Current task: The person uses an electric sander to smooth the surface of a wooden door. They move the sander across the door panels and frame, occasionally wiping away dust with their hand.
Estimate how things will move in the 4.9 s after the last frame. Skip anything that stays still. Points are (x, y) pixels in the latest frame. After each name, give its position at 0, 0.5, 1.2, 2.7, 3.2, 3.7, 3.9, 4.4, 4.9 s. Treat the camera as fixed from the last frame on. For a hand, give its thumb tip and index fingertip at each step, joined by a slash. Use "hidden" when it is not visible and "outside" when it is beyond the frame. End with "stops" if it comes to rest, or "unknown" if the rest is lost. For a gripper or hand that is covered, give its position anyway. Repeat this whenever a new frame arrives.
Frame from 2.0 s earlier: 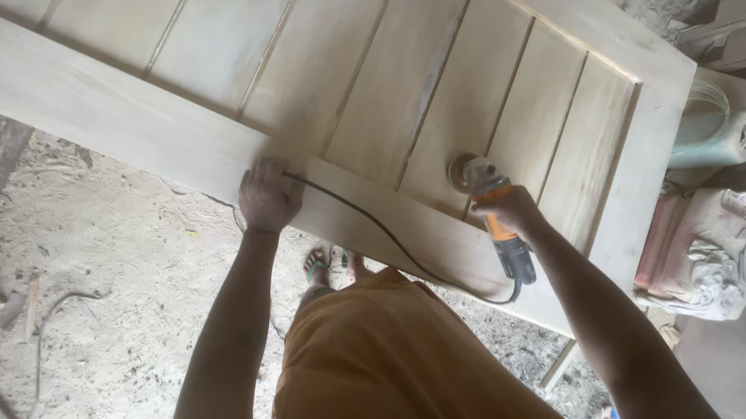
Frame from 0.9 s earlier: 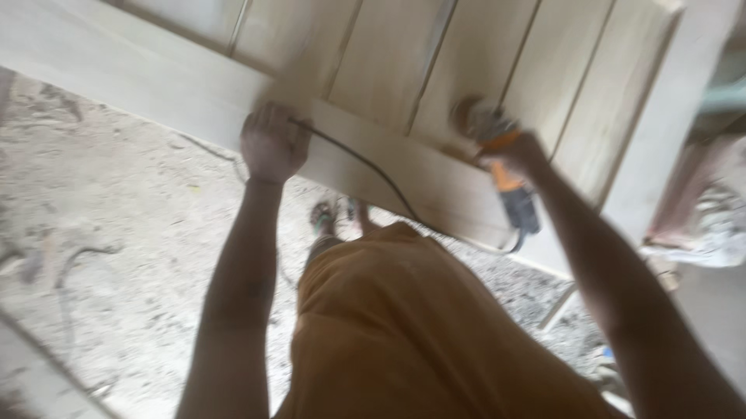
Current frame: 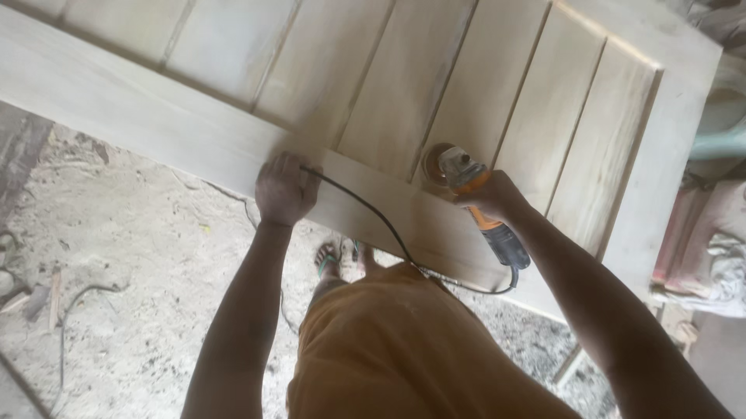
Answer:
orange and black electric sander: (479, 206) (461, 186) (500, 63) (426, 198) (405, 183) (419, 193) (416, 138) (451, 13) (491, 36)
black power cord: (394, 233) (385, 238) (433, 177) (324, 211) (299, 223) (312, 212) (322, 220) (388, 158) (391, 140)
left hand: (317, 167)/(307, 165) (302, 160)/(294, 156) (308, 152)/(295, 155) (249, 141)/(234, 142) (242, 137)/(228, 138) (245, 137)/(231, 141) (244, 134)/(231, 135) stops
right hand: (459, 204)/(474, 193) (440, 186)/(455, 174) (479, 66)/(495, 58) (400, 197)/(413, 184) (381, 182)/(401, 173) (396, 190)/(408, 179) (393, 138)/(405, 129) (427, 14)/(442, 7) (470, 27)/(489, 25)

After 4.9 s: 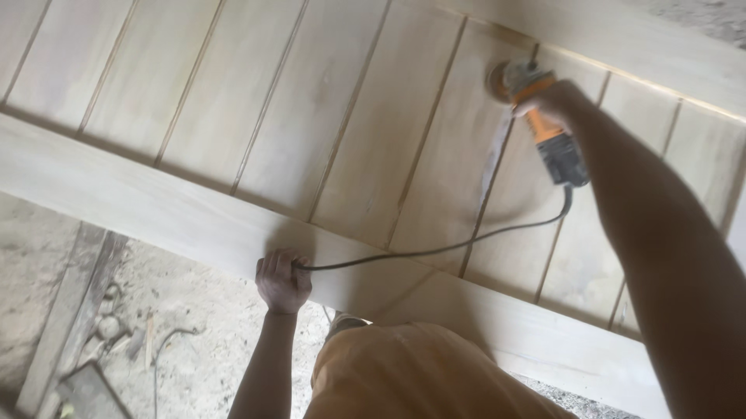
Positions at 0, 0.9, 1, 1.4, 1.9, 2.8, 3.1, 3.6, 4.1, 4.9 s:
orange and black electric sander: (541, 120) (533, 162) (538, 135) (509, 132) (428, 253) (408, 249) (427, 175) (459, 99) (374, 235) (308, 191)
black power cord: (443, 249) (415, 264) (422, 260) (396, 248) (326, 341) (309, 333) (322, 330) (334, 270) (306, 316) (289, 311)
left hand: (305, 256)/(298, 256) (292, 265)/(293, 255) (284, 272)/(289, 251) (238, 269)/(255, 232) (218, 298)/(229, 231) (249, 260)/(249, 249) (247, 265)/(246, 250) (229, 262)/(239, 243) (237, 257)/(235, 249) (236, 261)/(221, 265)
right hand: (517, 116)/(538, 107) (509, 160)/(519, 152) (513, 130)/(532, 123) (485, 130)/(497, 119) (405, 259)/(417, 242) (384, 246)/(396, 232) (404, 180)/(418, 168) (434, 93)/(455, 81) (350, 241)/(358, 220) (286, 198)/(299, 181)

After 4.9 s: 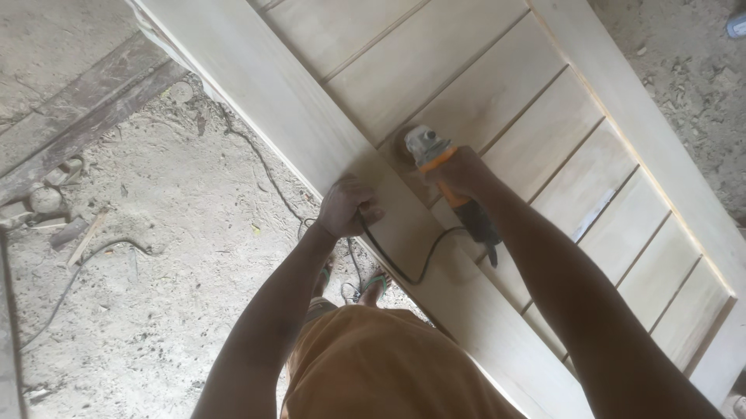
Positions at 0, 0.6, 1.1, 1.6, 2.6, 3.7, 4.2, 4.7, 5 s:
orange and black electric sander: (449, 184) (489, 139) (455, 197) (461, 213) (385, 117) (532, 122) (532, 151) (546, 143) (558, 246)
black power cord: (415, 280) (413, 265) (396, 276) (404, 295) (369, 262) (448, 255) (465, 268) (466, 250) (459, 259)
left hand: (382, 213)/(363, 209) (387, 209)/(368, 207) (380, 202)/(367, 201) (387, 207)/(370, 205) (388, 215)/(366, 209) (385, 204)/(374, 197) (381, 194)/(379, 201) stops
right hand: (429, 180)/(440, 170) (468, 127)/(479, 125) (431, 197)/(442, 186) (439, 211)/(446, 199) (357, 109)/(364, 100) (513, 113)/(516, 110) (512, 145)/(522, 144) (527, 130)/(534, 128) (551, 232)/(545, 220)

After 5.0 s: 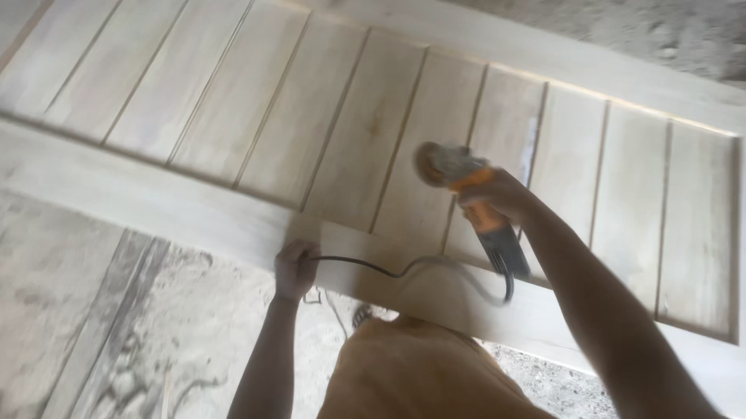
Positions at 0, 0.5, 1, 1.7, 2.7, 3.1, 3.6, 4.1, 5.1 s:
orange and black electric sander: (479, 208) (601, 330) (559, 291) (556, 287) (558, 268) (560, 270) (559, 259) (565, 234) (566, 219)
black power cord: (414, 263) (481, 390) (516, 382) (522, 381) (524, 361) (531, 368) (531, 352) (506, 337) (519, 331)
left hand: (314, 248)/(316, 249) (540, 336)/(540, 333) (580, 337)/(567, 326) (578, 332)/(569, 325) (582, 307)/(567, 303) (586, 310)/(564, 305) (587, 297)/(573, 299) (592, 264)/(574, 269) (596, 248)/(577, 253)
right hand: (461, 201)/(460, 192) (631, 320)/(605, 298) (566, 273)/(546, 269) (558, 267)/(541, 267) (561, 245)/(546, 246) (562, 249)/(546, 252) (561, 239)/(546, 245) (567, 211)/(554, 215) (569, 196)/(555, 201)

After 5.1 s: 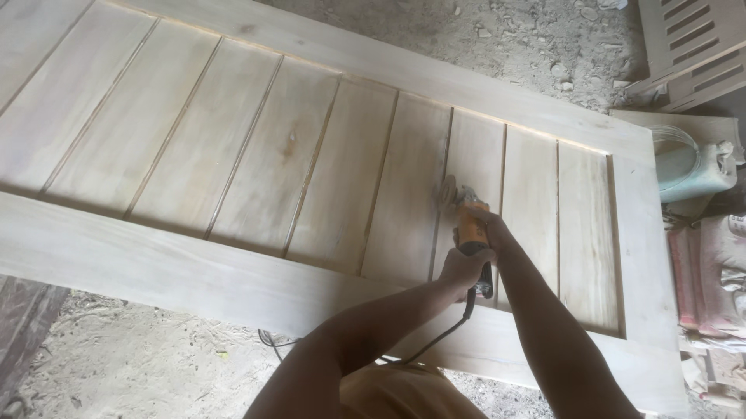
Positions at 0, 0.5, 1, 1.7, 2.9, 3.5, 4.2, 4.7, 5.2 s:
orange and black electric sander: (470, 229) (470, 227) (474, 179) (478, 154) (474, 195) (478, 158) (468, 260) (502, 367) (563, 345)
black power cord: (432, 342) (434, 338) (437, 304) (438, 282) (438, 301) (438, 269) (433, 349) outside (474, 404)
left hand: (494, 255)/(481, 261) (494, 255)/(483, 261) (496, 197)/(491, 208) (499, 170)/(490, 182) (493, 213)/(487, 222) (494, 169)/(484, 180) (487, 278)/(481, 284) outside/(477, 398) (433, 244)/(421, 227)
right hand: (472, 207)/(462, 212) (472, 209)/(464, 214) (477, 161)/(467, 167) (479, 134)/(469, 140) (474, 172)/(464, 176) (477, 135)/(468, 139) (463, 247)/(457, 247) (520, 359)/(493, 333) (590, 348)/(561, 316)

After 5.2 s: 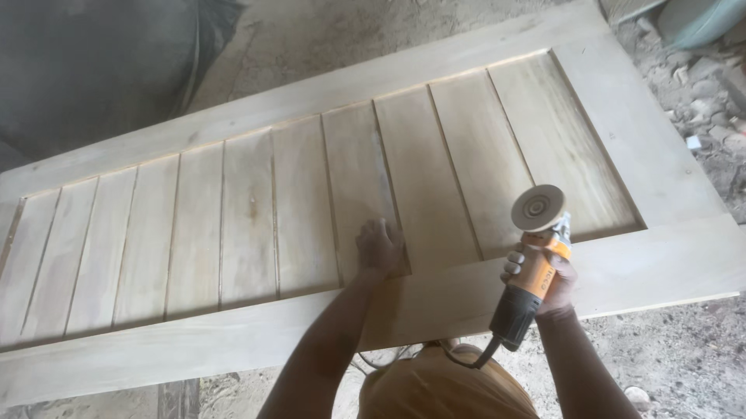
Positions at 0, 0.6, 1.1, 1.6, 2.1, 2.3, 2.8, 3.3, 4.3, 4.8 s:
orange and black electric sander: (533, 270) (524, 246) (522, 244) (522, 238) (523, 243) (525, 253) (524, 242) (523, 247) (522, 246) (434, 247)
black power cord: (465, 362) (484, 333) (480, 329) (466, 323) (466, 332) (466, 332) (468, 332) (472, 330) (479, 344) (440, 360)
left hand: (397, 232)/(382, 221) (381, 176)/(372, 172) (375, 141)/(370, 137) (359, 103)/(371, 119) (374, 98)/(375, 124) (390, 101)/(370, 109) (379, 105)/(377, 127) (375, 146)/(374, 140) (272, 377)/(280, 349) (456, 282)/(437, 270)
right hand: (554, 261)/(523, 242) (544, 232)/(513, 223) (545, 234)/(514, 226) (544, 231)/(515, 220) (544, 235)/(520, 228) (547, 241)/(523, 231) (545, 233)/(520, 226) (545, 233)/(514, 225) (541, 229)/(511, 225) (434, 230)/(419, 230)

